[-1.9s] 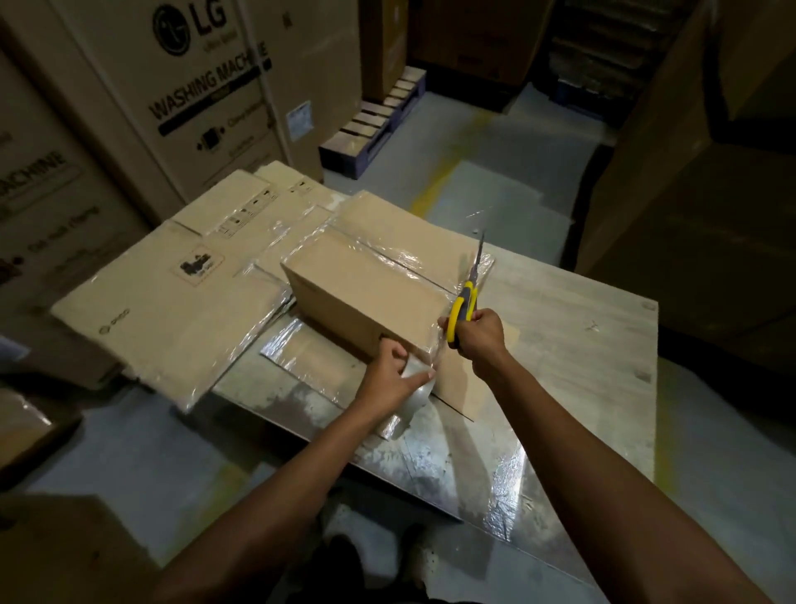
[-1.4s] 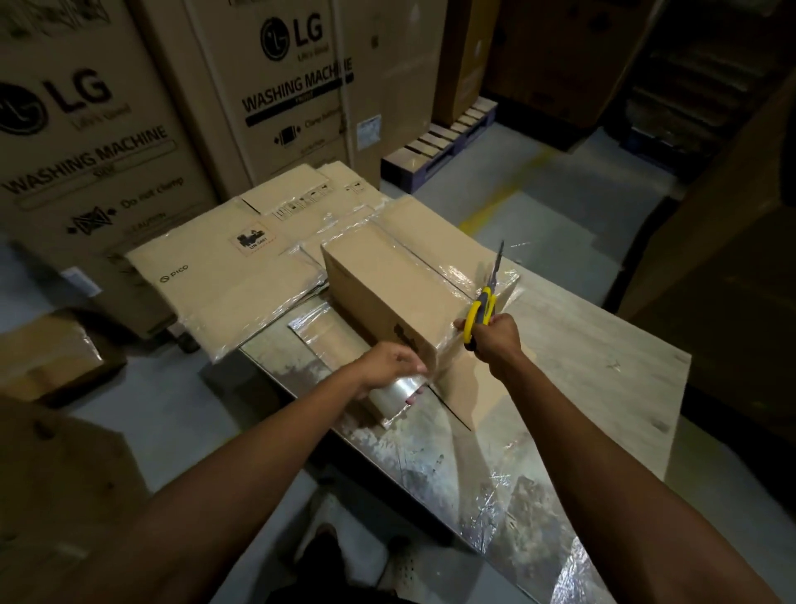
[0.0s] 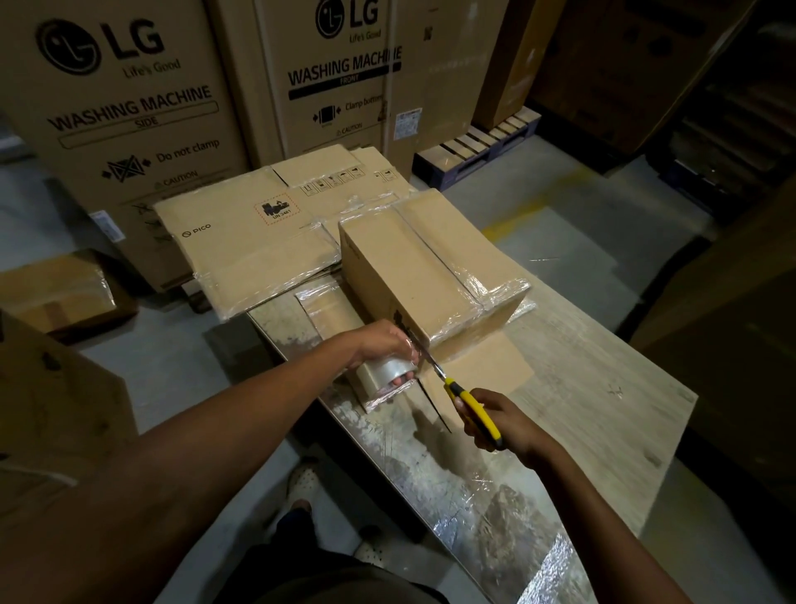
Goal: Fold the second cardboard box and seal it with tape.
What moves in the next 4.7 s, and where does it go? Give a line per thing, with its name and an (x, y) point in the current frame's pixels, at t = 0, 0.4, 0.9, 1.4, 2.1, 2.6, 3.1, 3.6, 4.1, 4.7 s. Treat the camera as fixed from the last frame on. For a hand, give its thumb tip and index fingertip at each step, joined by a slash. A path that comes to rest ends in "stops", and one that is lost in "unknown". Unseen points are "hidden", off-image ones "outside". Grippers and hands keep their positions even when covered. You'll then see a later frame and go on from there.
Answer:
brown cardboard box: (425, 274) (425, 274) (425, 274) (425, 274) (428, 260) (454, 271) (455, 270) (459, 274) (459, 267) (468, 269)
yellow-handled scissors: (458, 392) (459, 395) (462, 404) (553, 449) (562, 439) stops
roll of clear tape: (386, 374) (373, 368) (446, 218) (492, 259) (496, 250) (495, 249) (492, 249) (491, 247) (490, 224) (425, 198)
left hand: (410, 358)/(415, 361) (398, 366)/(399, 369) (458, 248)/(470, 246) (498, 294)/(498, 296) (496, 284)/(501, 284) (493, 283)/(500, 281) (490, 285)/(505, 278) (492, 283)/(507, 272) (507, 229)/(511, 238) (446, 181)/(447, 185)
right hand: (451, 403)/(467, 417) (458, 411)/(472, 422) (462, 404)/(476, 427) (548, 459)/(554, 485) (421, 346)/(452, 319) (529, 330)/(530, 327) (518, 325)/(517, 326) (536, 295)/(538, 299) (514, 282)/(535, 272) (399, 201)/(427, 203)

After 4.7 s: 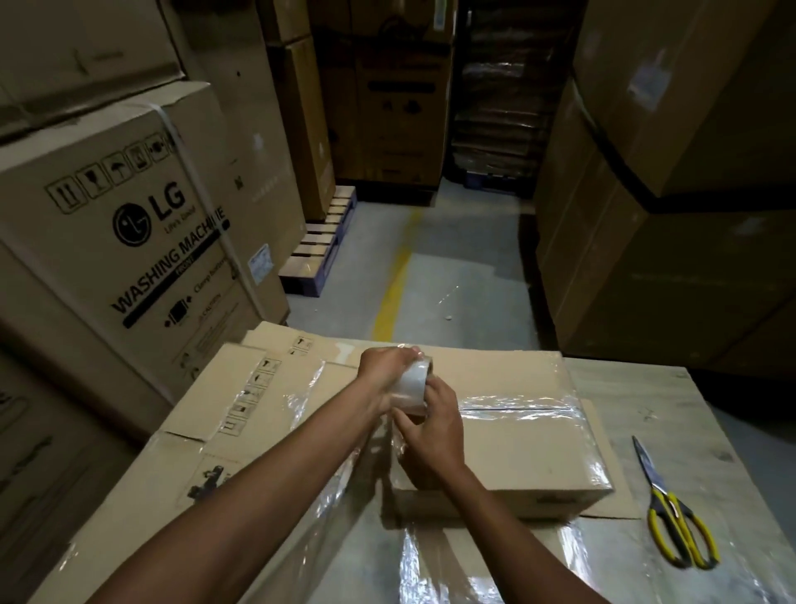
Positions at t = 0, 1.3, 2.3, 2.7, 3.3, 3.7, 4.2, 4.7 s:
brown cardboard box: (498, 423) (478, 416) (480, 417) (489, 422) (488, 425) (487, 426) (484, 426) (476, 437)
roll of clear tape: (410, 384) (392, 416) (401, 420) (404, 428) hidden hidden hidden (404, 570)
left hand: (421, 355)/(420, 355) (405, 348)/(411, 352) (423, 339)/(415, 367) (423, 341)/(412, 361) (421, 339)/(413, 346) (420, 337)/(409, 355) (415, 340)/(409, 351) (417, 402)/(389, 380)
right hand: (391, 410)/(413, 385) (363, 409)/(384, 374) (358, 427)/(410, 383) (360, 437)/(409, 395) (354, 480)/(399, 434) (364, 501)/(401, 459) (379, 500)/(399, 460) (396, 508)/(400, 461)

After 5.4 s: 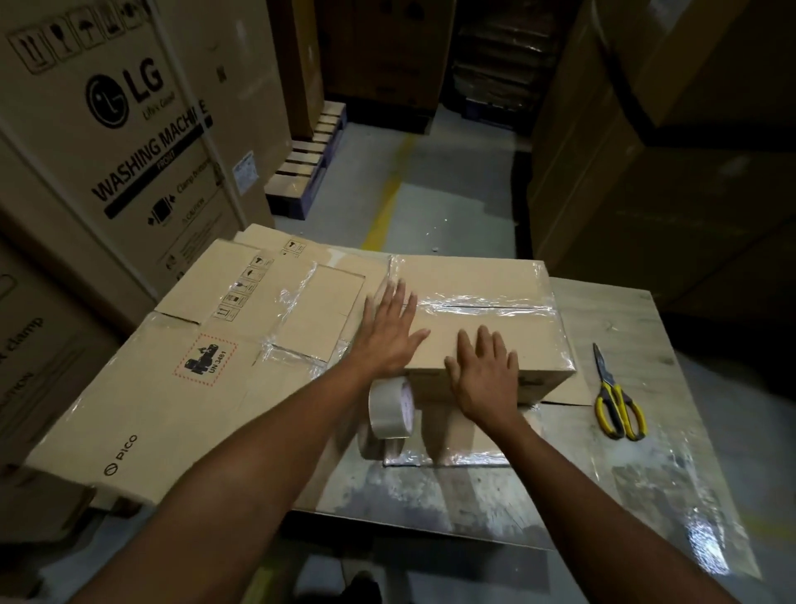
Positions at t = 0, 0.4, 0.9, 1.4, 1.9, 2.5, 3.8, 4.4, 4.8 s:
yellow-handled scissors: (613, 395) (613, 395) (613, 391) (599, 387) (483, 303) (434, 350) (496, 366) (462, 373) (483, 370)
roll of clear tape: (391, 407) (391, 407) (391, 407) (391, 407) (391, 408) (391, 408) (395, 432) stops
left hand: (424, 326)/(413, 290) (505, 333)/(509, 301) (568, 329)/(560, 305) (547, 319)/(535, 311) (468, 345)/(456, 334) (390, 395)/(365, 392) (403, 401)/(405, 407) stops
right hand: (451, 358)/(464, 335) (502, 354)/(527, 338) (616, 408)/(610, 413) (600, 403)/(614, 414) (502, 327)/(523, 338) (456, 362)/(470, 345) (514, 381)/(527, 385) (480, 396)/(486, 390) (500, 387)/(526, 387)

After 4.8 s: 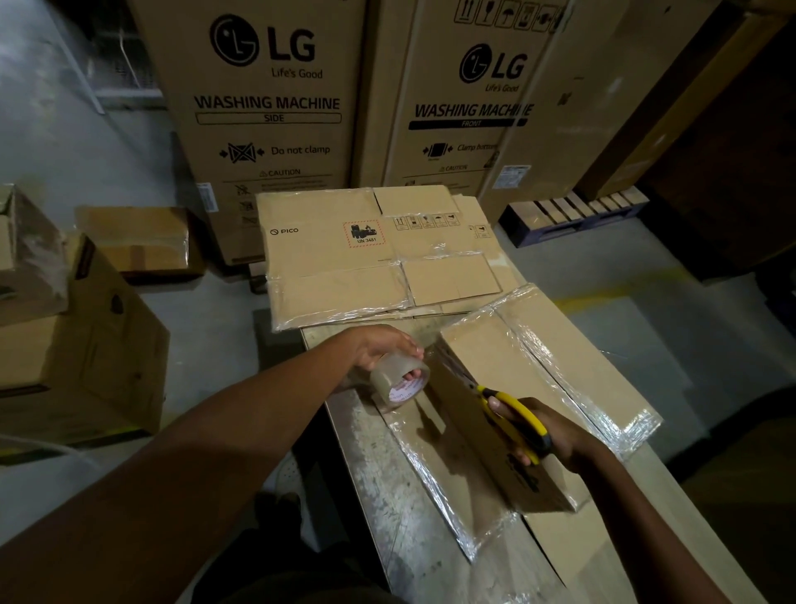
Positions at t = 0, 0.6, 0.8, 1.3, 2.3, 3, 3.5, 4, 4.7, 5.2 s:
yellow-handled scissors: (498, 403) (495, 402) (484, 394) (476, 388) (556, 365) (662, 532) (614, 600) (620, 603) stops
roll of clear tape: (400, 377) (401, 377) (401, 378) (403, 377) (452, 248) (606, 380) (603, 376) (581, 334) (494, 280) (488, 268)
left hand: (419, 358)/(421, 361) (421, 358)/(421, 361) (420, 359)/(420, 362) (420, 358)/(422, 360) (466, 269)/(478, 261) (583, 415)/(610, 416) (595, 411)/(617, 407) (555, 366)/(588, 364) (500, 283)/(509, 273) (501, 286)/(512, 275)
right hand: (488, 403)/(512, 448) (486, 401)/(504, 440) (471, 390)/(492, 430) (468, 390)/(485, 417) (545, 365)/(532, 371) (666, 517)/(626, 527) (609, 601)/outside (616, 454)/(612, 443) (443, 325)/(457, 328) (432, 333)/(451, 333)

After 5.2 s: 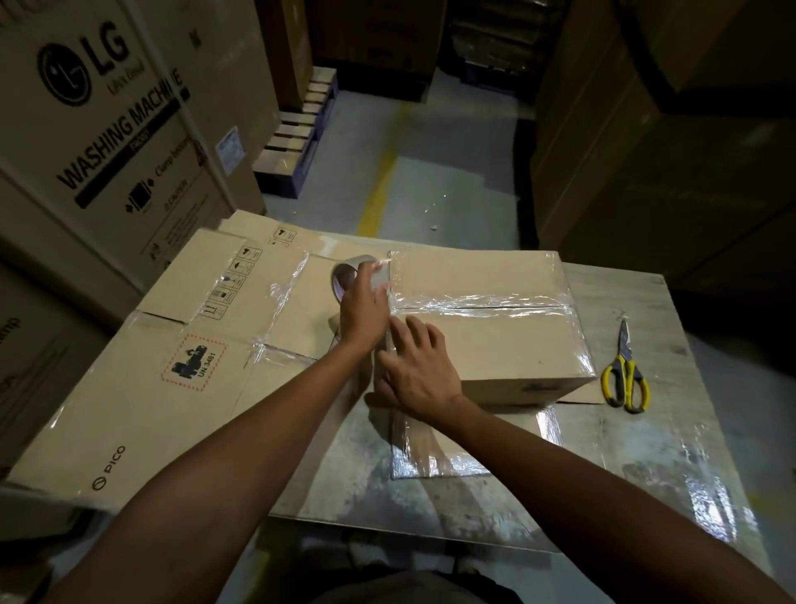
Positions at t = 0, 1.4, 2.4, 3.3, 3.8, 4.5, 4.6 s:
brown cardboard box: (483, 324) (458, 322) stops
roll of clear tape: (356, 281) (474, 280) (588, 289) (585, 309) (582, 315) (655, 336) (659, 338)
left hand: (381, 284)/(378, 266) (490, 287)/(491, 266) (565, 253)/(557, 256) (539, 273)/(540, 274) (550, 276)/(549, 281) (631, 297)/(634, 298) (636, 300)/(639, 301)
right hand: (380, 381)/(390, 361) (543, 341)/(558, 338) (538, 348)/(559, 321) (542, 347)/(550, 329) (541, 348)/(543, 332) (625, 310)/(636, 305) (629, 315)/(646, 303)

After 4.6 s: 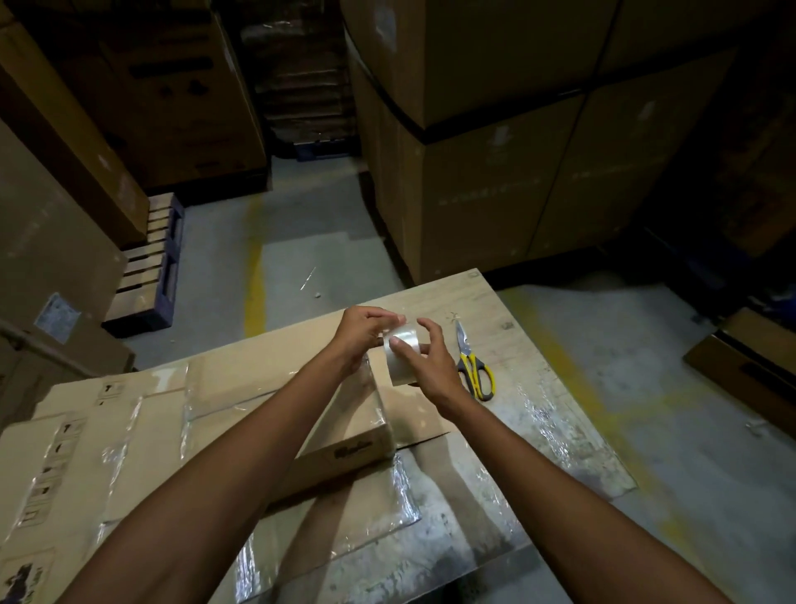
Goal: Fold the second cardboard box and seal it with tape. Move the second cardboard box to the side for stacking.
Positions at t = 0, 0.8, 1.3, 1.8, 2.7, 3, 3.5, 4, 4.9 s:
brown cardboard box: (281, 406) (281, 406) (281, 406) (281, 406) (281, 406) (281, 406) (286, 405) (280, 395) (244, 350)
roll of clear tape: (402, 356) (435, 381) (457, 369) (482, 370) (494, 374) (519, 369) (515, 380) stops
left hand: (403, 322)/(404, 322) (445, 352)/(446, 352) (456, 336)/(458, 330) (483, 345)/(483, 344) (489, 356)/(489, 353) (472, 355)/(476, 355) (323, 339)/(324, 333) (207, 356)/(157, 368) (151, 382)/(176, 381)
right hand: (394, 340)/(416, 319) (450, 353)/(448, 340) (475, 343)/(471, 353) (498, 334)/(495, 343) (500, 356)/(502, 352) (505, 376)/(504, 373) (353, 356)/(366, 334) (343, 346)/(349, 330) (333, 346)/(331, 344)

